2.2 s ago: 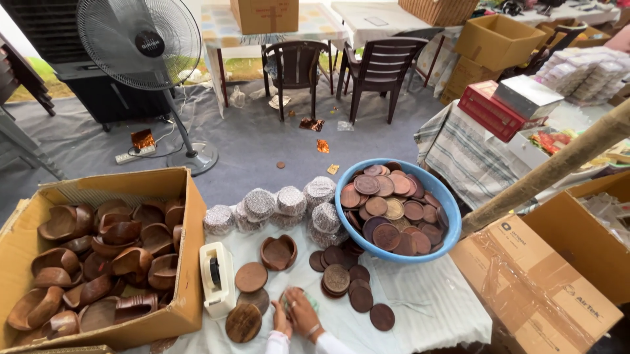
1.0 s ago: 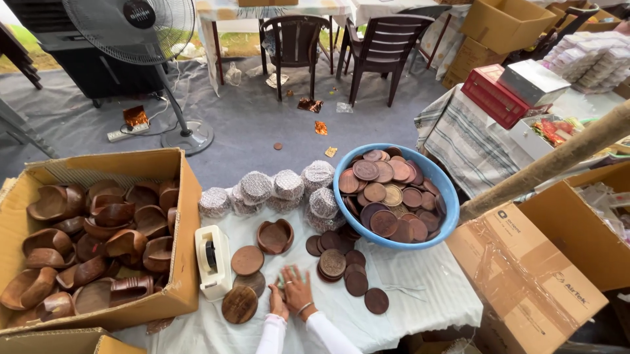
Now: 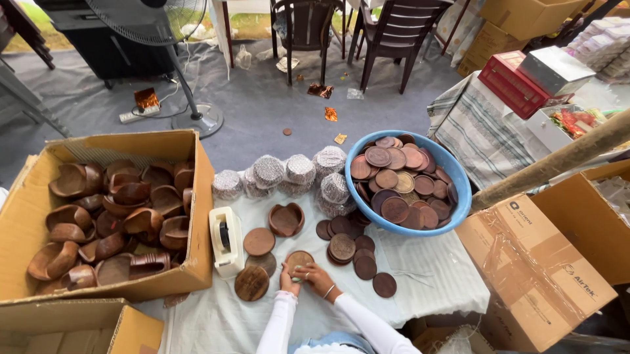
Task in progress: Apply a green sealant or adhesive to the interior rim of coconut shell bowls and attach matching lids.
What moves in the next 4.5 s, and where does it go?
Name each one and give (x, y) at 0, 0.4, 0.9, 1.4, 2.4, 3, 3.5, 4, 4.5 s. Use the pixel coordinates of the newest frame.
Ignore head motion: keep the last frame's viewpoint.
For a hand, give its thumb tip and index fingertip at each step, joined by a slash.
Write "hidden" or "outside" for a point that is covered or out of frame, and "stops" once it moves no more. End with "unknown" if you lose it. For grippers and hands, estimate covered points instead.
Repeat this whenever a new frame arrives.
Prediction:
green cloth: (297, 276) (295, 259) (296, 269) (290, 275) (297, 266) (299, 264) (294, 270) stops
right hand: (303, 282)/(292, 273) (301, 262)/(293, 250) (294, 280)/(288, 261) (296, 277)/(284, 261) (304, 273)/(289, 260) (304, 271)/(291, 257) (302, 272)/(287, 262) (293, 275)/(282, 262) (300, 272)/(288, 265)

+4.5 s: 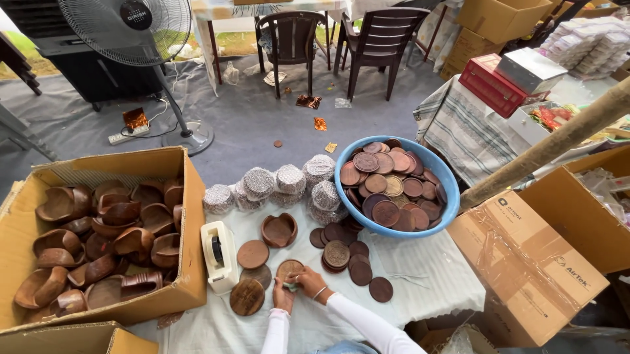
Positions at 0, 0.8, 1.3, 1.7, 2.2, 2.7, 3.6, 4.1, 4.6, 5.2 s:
green cloth: (290, 285) (299, 275) (291, 275) (295, 273) (300, 268) (302, 269) (301, 277) (308, 271) (305, 282) (293, 289)
right hand: (299, 285)/(286, 279) (301, 276)/(293, 267) (297, 275)/(287, 268) (300, 271)/(291, 265) (304, 268)/(296, 261) (307, 271)/(295, 263) (306, 280)/(292, 269) (308, 272)/(298, 265) (311, 285)/(299, 276) (298, 288)/(284, 278)

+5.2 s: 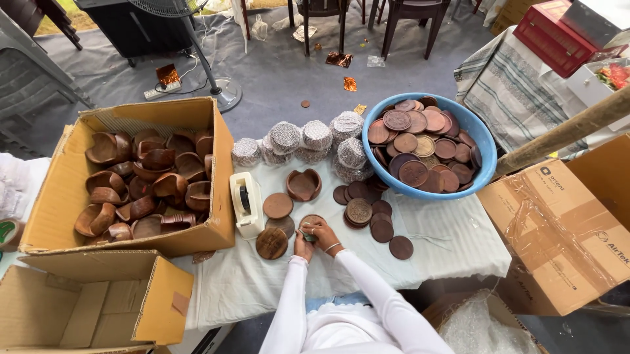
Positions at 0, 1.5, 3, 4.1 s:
green cloth: (309, 236) (302, 192) (327, 245) (328, 249)
light brown wooden disc: (312, 227) (295, 209) (286, 189) (300, 187)
left hand: (295, 222)/(307, 216) (297, 213)/(293, 201) (284, 187)/(277, 187) (313, 234)/(302, 215)
right hand: (313, 236)/(301, 226) (305, 188)/(303, 181) (324, 235)/(327, 231) (330, 236)/(328, 238)

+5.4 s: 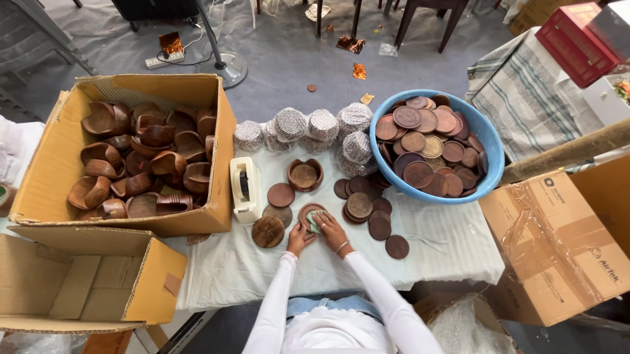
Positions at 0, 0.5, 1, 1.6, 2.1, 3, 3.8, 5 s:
right hand: (324, 224)/(317, 210) (317, 226)/(306, 217) (325, 216)/(315, 206) (319, 219)/(311, 210) (317, 212)/(311, 203) (316, 217)/(309, 209) (318, 226)/(310, 221) (310, 218)/(303, 213)

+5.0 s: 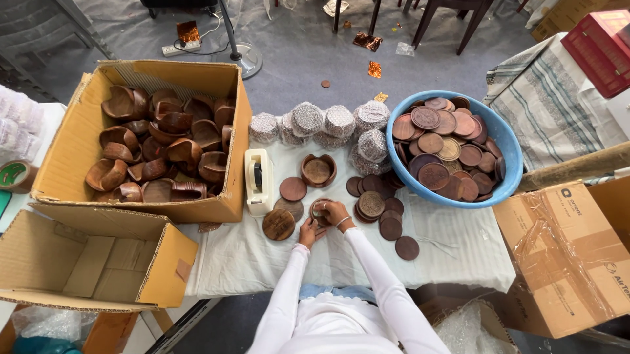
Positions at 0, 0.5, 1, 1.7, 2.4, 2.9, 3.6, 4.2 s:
left hand: (316, 219)/(319, 213) (315, 218)/(314, 210) (314, 219)/(311, 211) (315, 219)/(312, 210) (316, 217)/(316, 213) (317, 216)/(317, 212) (312, 207)/(317, 204) (302, 209)/(314, 211)
right hand: (320, 215)/(313, 211) (329, 226)/(323, 209) (317, 219)/(313, 203) (326, 216)/(322, 201) (324, 217)/(322, 200) (324, 225)/(322, 206) (319, 222)/(314, 205) (312, 214)/(312, 199)

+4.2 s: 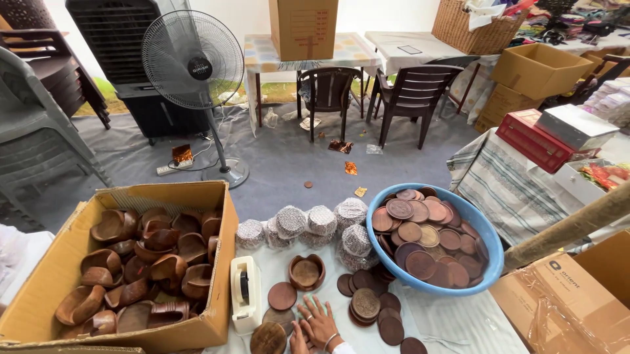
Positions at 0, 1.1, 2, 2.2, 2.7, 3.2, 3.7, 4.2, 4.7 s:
green cloth: (303, 315) (318, 321) (311, 311) (300, 315) (309, 312) (319, 309) (301, 310) (320, 293) (308, 299)
left hand: (292, 315)/(305, 315) (300, 314)/(308, 314) (302, 319)/(309, 316) (293, 318)/(306, 316) (298, 320)/(307, 317) (314, 320)/(310, 315) stops
right hand: (302, 320)/(301, 303) (314, 337)/(306, 318) (307, 322)/(304, 301) (300, 322)/(298, 304) (304, 318)/(300, 300) (320, 316)/(316, 298) (302, 317)/(293, 306) (326, 291)/(321, 288) (307, 312)/(297, 303)

